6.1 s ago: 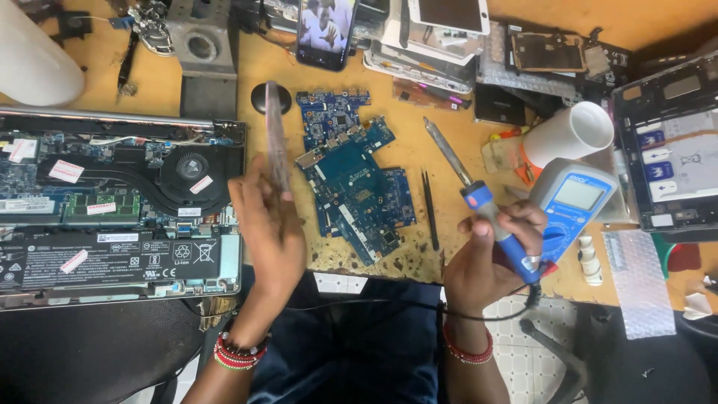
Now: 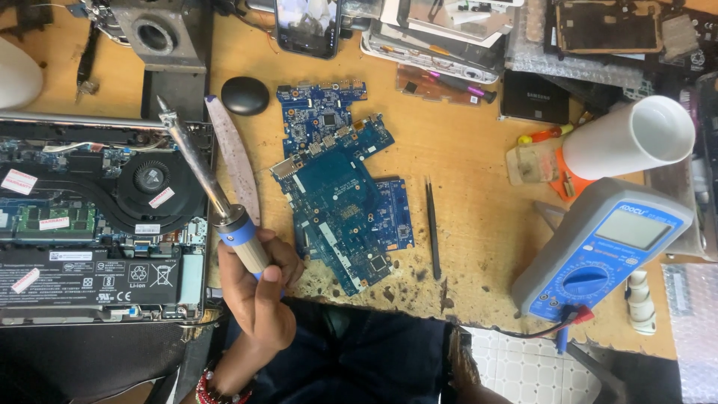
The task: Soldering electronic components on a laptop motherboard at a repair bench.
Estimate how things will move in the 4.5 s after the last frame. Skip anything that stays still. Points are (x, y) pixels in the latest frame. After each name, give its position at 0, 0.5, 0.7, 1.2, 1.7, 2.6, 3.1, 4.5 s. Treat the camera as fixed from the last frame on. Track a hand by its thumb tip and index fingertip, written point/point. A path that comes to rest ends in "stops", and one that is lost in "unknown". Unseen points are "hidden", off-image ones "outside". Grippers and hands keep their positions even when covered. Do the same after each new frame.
soldering iron with blue and grey handle: (236, 229) (237, 224) (235, 221) (222, 232) (362, 236) (420, 234) (392, 244) (418, 235)
left hand: (272, 268)/(271, 240) (270, 266)/(273, 239) (262, 266)/(273, 238) (232, 300)/(275, 246) (315, 327)/(353, 280) (282, 213)/(259, 183) (272, 207)/(263, 174) (267, 214)/(260, 177)

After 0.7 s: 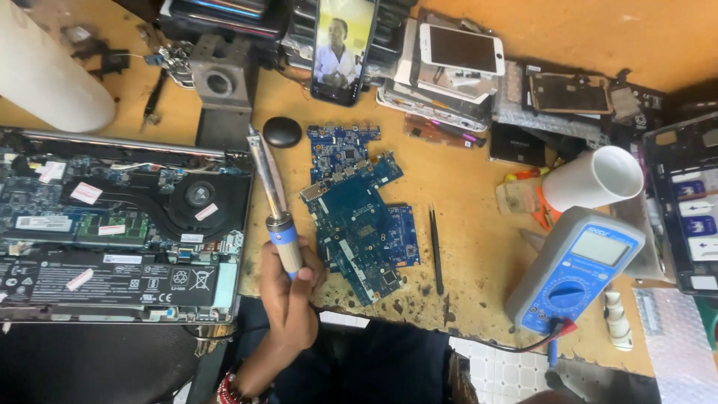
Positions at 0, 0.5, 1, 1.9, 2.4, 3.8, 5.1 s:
soldering iron with blue and grey handle: (282, 230) (279, 234) (386, 246) (429, 250) (406, 257) (428, 249) (401, 258)
left hand: (304, 267)/(309, 247) (288, 288)/(317, 250) (354, 311)/(381, 279) (314, 228)/(296, 202) (305, 223)/(298, 196) (299, 229)/(296, 198) (308, 226)/(298, 196)

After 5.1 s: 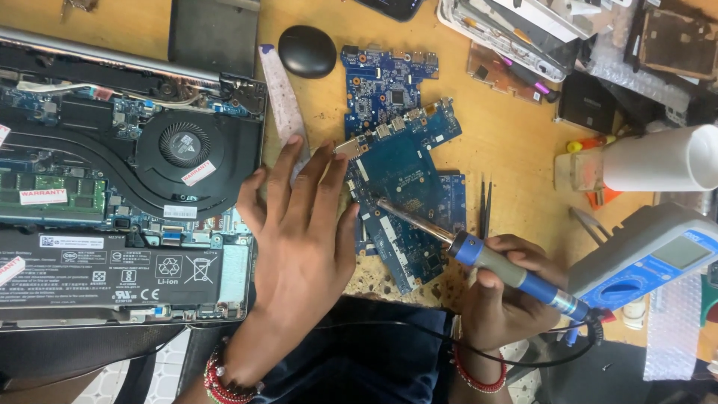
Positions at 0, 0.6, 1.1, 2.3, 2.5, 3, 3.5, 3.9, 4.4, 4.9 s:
right hand: (485, 275)/(517, 261) (485, 275)/(516, 262) (482, 277)/(516, 267) (481, 280)/(513, 272) stops

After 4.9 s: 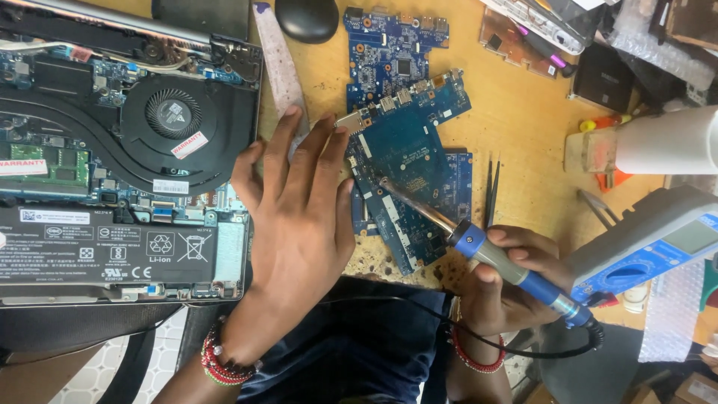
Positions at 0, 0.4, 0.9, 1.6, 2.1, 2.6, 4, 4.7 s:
left hand: (345, 180)/(343, 133) (341, 180)/(343, 135) (341, 179)/(346, 134) (318, 192)/(344, 133) (317, 189)/(344, 135) (317, 190)/(343, 136) (320, 183)/(343, 134) (322, 181)/(344, 133)

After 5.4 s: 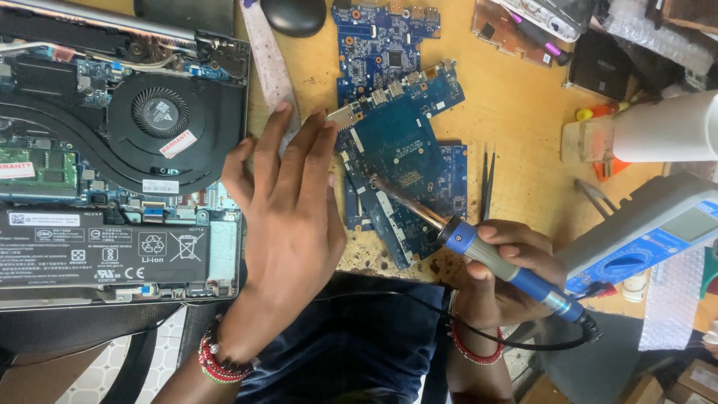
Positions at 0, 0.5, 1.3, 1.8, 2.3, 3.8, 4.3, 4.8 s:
left hand: (315, 179)/(331, 130) (315, 179)/(331, 129) (317, 179)/(329, 129) (318, 177)/(331, 128) (320, 176)/(332, 130) (320, 176)/(331, 128) (322, 174)/(331, 128) (300, 186)/(323, 122)

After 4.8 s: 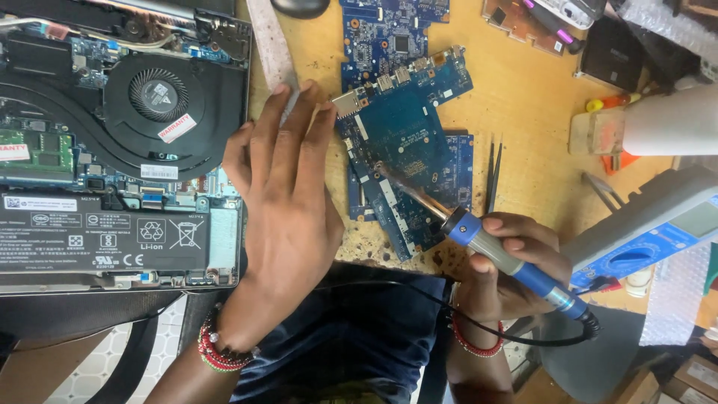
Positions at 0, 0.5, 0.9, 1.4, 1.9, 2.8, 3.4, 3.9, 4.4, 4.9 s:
left hand: (301, 175)/(326, 108) (309, 163)/(323, 106) (315, 158)/(324, 108) (339, 163)/(342, 119) (334, 158)/(346, 130) (324, 161)/(345, 129) (319, 164)/(345, 128) (338, 158)/(344, 118) (339, 159)/(337, 113) (340, 158)/(339, 113)
right hand: (482, 256)/(514, 250) (479, 252)/(515, 245) (479, 249)/(514, 243) (478, 251)/(512, 245) (480, 248)/(512, 242) (484, 249)/(519, 239) (485, 246)/(517, 237) (486, 247)/(520, 236) (488, 243)/(521, 232) (490, 241)/(519, 229)

